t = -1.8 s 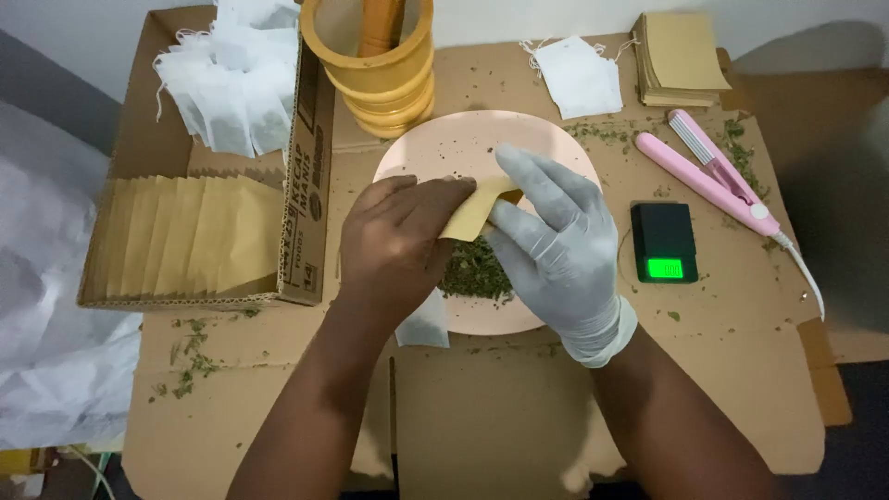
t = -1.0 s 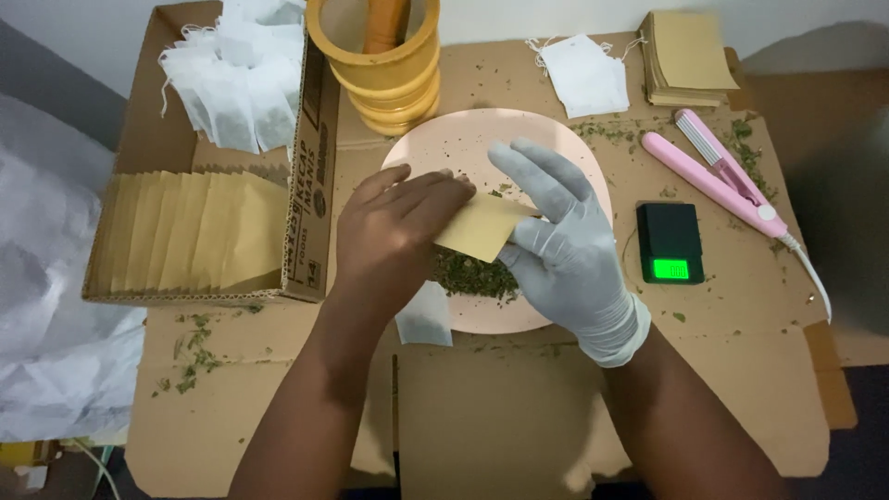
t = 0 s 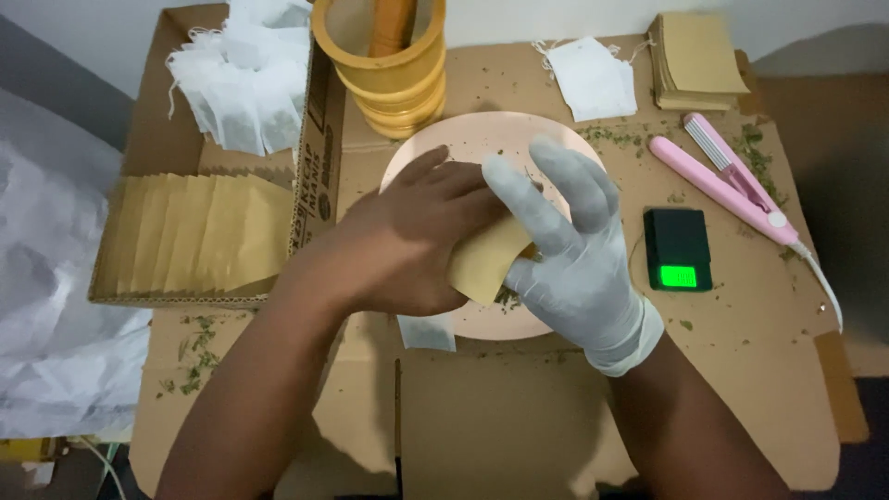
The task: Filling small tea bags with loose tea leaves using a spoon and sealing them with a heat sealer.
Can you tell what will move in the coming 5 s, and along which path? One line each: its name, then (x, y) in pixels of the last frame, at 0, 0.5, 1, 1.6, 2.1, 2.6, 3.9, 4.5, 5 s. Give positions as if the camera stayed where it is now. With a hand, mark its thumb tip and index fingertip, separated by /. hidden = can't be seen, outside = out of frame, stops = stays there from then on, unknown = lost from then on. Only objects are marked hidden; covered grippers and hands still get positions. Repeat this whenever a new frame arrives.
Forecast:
brown kraft paper pouch: (486, 257) (455, 223) (476, 238) (488, 236) (486, 240) (487, 243) (428, 206) (388, 224) (388, 221)
left hand: (483, 288)/(531, 199) (475, 254)/(480, 168) (481, 276)/(507, 195) (426, 237)/(485, 175) (446, 257)/(492, 178) (436, 258)/(499, 188) (415, 242)/(436, 159) (383, 257)/(385, 168) (385, 249)/(385, 168)
right hand: (507, 224)/(500, 176) (495, 218)/(476, 235) (528, 235)/(517, 261) (539, 238)/(539, 261) (545, 248)/(539, 260) (545, 250)/(507, 253) (522, 242)/(509, 219) (426, 288)/(413, 261) (433, 303)/(409, 277)

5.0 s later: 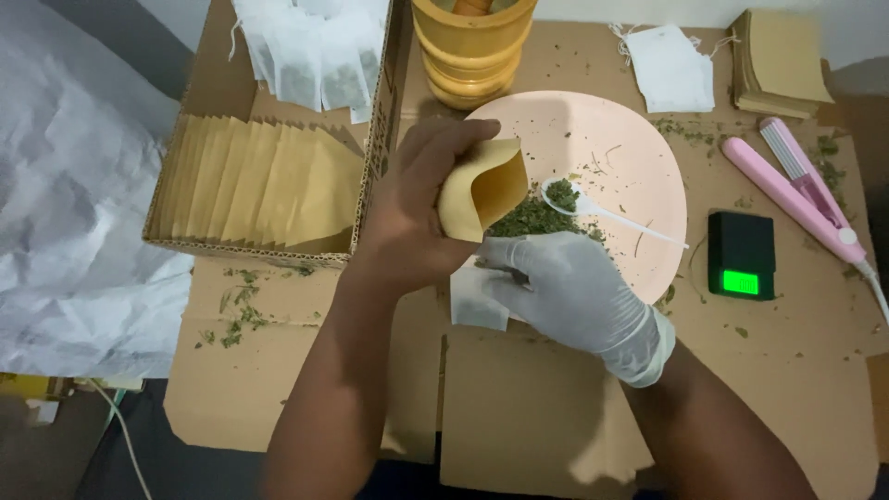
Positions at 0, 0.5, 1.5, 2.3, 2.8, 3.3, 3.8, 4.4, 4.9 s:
brown kraft paper pouch: (478, 189) (501, 185) (538, 194) (537, 195) (536, 196) (543, 201) (537, 200) (549, 208) (548, 209)
filled white tea bag: (479, 296) (609, 205) (618, 176) (607, 186) (606, 187) (609, 195) (603, 192) (607, 206) (607, 209)
left hand: (466, 219)/(489, 131) (482, 211)/(495, 131) (526, 209)/(530, 140) (529, 218)/(525, 140) (523, 218)/(524, 142) (533, 219)/(533, 149) (522, 231)/(527, 147) (538, 230)/(541, 155) (538, 231)/(541, 155)
right hand: (496, 280)/(473, 251) (644, 185)/(647, 156) (645, 166)/(652, 131) (624, 183)/(645, 134) (609, 226)/(665, 108) (610, 195)/(645, 120) (619, 205)/(648, 117) (599, 204)/(638, 121) (607, 195)/(642, 124)

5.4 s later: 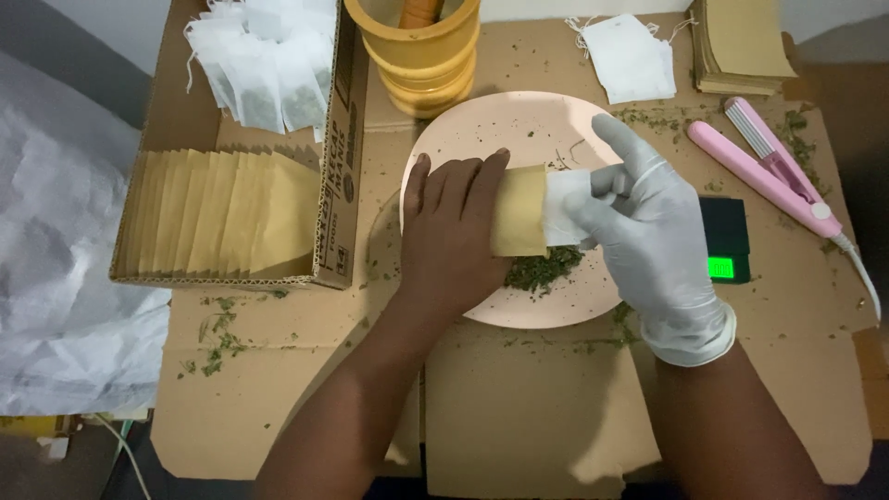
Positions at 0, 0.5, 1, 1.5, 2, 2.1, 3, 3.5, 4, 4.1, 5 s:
brown kraft paper pouch: (513, 211) (515, 213) (522, 221) (531, 231) (500, 236) (503, 243) (526, 227) (524, 230) (543, 230) (543, 225) (462, 224)
left hand: (496, 243)/(499, 156) (502, 251)/(504, 160) (500, 254)/(514, 164) (520, 253)/(531, 175) (505, 255)/(523, 188) (523, 266)/(534, 194) (468, 231)/(509, 204) (454, 238)/(507, 207) (464, 210)/(478, 210) (461, 194)/(470, 195) (414, 173)/(416, 142)
right hand: (575, 199)/(600, 121) (567, 200)/(590, 126) (564, 211)/(576, 131) (563, 224)/(562, 147) (541, 233)/(528, 229) (533, 238)/(527, 243) (529, 256)/(572, 257) (534, 249)/(552, 222) (544, 256)/(526, 191) (547, 243)/(531, 194) (480, 266)/(492, 250)

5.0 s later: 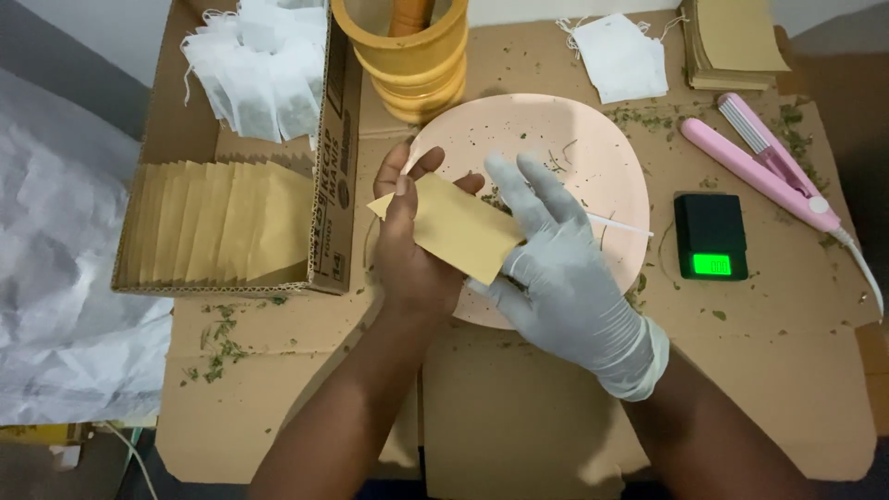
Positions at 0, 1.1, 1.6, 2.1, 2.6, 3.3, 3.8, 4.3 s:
left hand: (404, 177)/(406, 146) (378, 186)/(422, 150) (379, 186)/(422, 150) (381, 184)/(424, 149) (372, 184)/(418, 149) (377, 183)/(422, 149) (365, 185)/(414, 147) (376, 185)/(423, 151)
right hand: (472, 268)/(483, 251) (481, 255)/(460, 220) (493, 256)/(484, 241) (478, 253)/(473, 229) (484, 260)/(503, 269) (482, 264)/(463, 217) (468, 263)/(507, 270) (481, 257)/(485, 226)

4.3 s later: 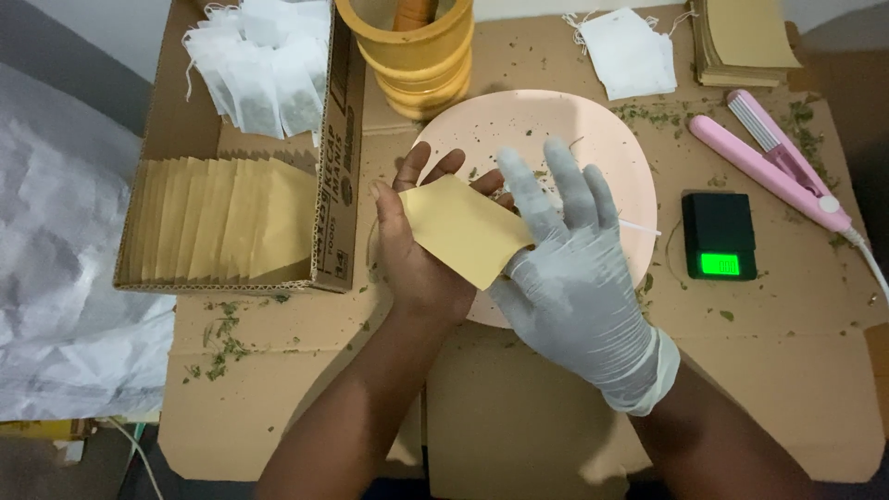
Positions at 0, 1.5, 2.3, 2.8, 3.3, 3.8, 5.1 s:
brown kraft paper pouch: (463, 229) (464, 230) (462, 228) (456, 223) (501, 199) (532, 186) (520, 244)
left hand: (378, 183)/(426, 148) (410, 181)/(441, 161) (391, 179)/(436, 156) (381, 177)/(434, 152) (452, 188)/(439, 147) (502, 217)/(435, 145) (492, 207)/(498, 205)
right hand: (484, 257)/(489, 226) (498, 238)/(483, 192) (502, 245)/(507, 239) (507, 236)/(515, 244) (589, 185)/(581, 196) (586, 201)/(642, 119) (551, 214)/(580, 144)

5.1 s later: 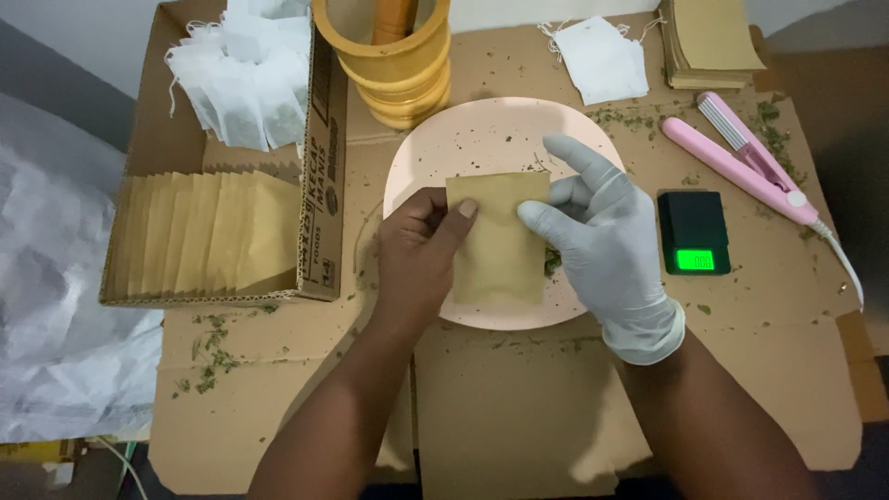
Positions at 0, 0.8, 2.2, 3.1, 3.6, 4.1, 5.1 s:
brown kraft paper pouch: (497, 237) (490, 222) (487, 215) (464, 214) (480, 208) (483, 214) (489, 222)
pink heat sealer: (743, 161) (743, 161) (754, 152) (739, 158) (753, 111) (546, 172) (546, 198)
left hand: (469, 204)/(476, 201) (471, 206)/(474, 200) (466, 197)/(471, 203) (437, 201)/(437, 203) (454, 191)/(463, 187) (453, 197)/(456, 198) (465, 206)/(462, 215)
right hand: (526, 208)/(551, 141) (532, 203)/(559, 135) (727, 139)/(790, 178) (730, 193)/(765, 137) (762, 167)/(776, 85) (542, 205)/(553, 131) (548, 221)/(549, 165)

